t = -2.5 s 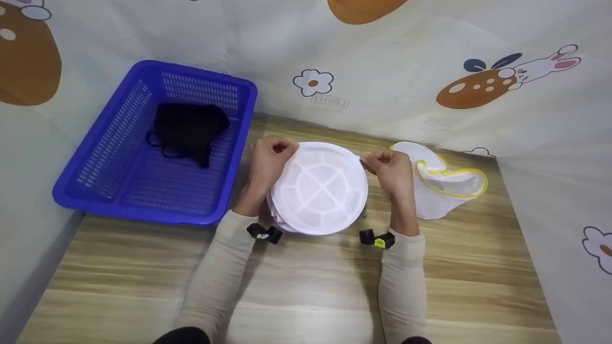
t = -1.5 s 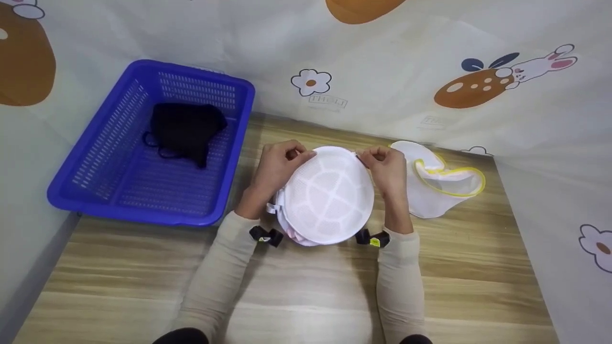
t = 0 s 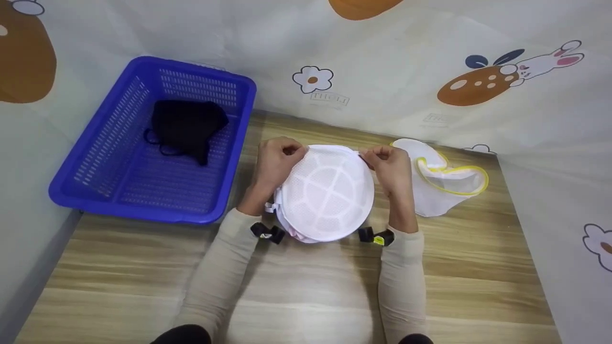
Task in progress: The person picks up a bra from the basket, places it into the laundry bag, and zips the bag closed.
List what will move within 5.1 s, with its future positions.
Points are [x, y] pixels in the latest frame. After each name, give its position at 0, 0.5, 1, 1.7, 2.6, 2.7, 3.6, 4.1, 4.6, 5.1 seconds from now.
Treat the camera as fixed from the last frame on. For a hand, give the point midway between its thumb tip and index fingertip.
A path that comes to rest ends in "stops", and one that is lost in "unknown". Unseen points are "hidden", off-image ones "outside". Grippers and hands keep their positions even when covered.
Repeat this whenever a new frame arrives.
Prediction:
round white mesh laundry bag: [325, 194] [324, 192] [323, 190] [322, 190] [320, 185] [321, 186] [320, 184] [319, 181] [326, 184] [325, 187]
left hand: [301, 151] [298, 149] [295, 147] [296, 147] [290, 145] [290, 145] [287, 144] [284, 143] [294, 146] [300, 148]

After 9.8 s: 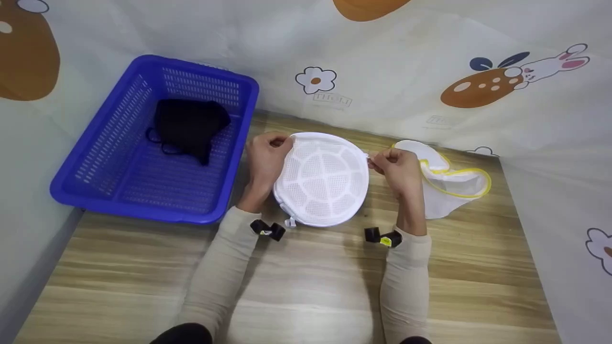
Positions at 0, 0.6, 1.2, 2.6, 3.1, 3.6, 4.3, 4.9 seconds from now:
left hand: [288, 141] [288, 141] [292, 139] [300, 146] [298, 145] [294, 143] stops

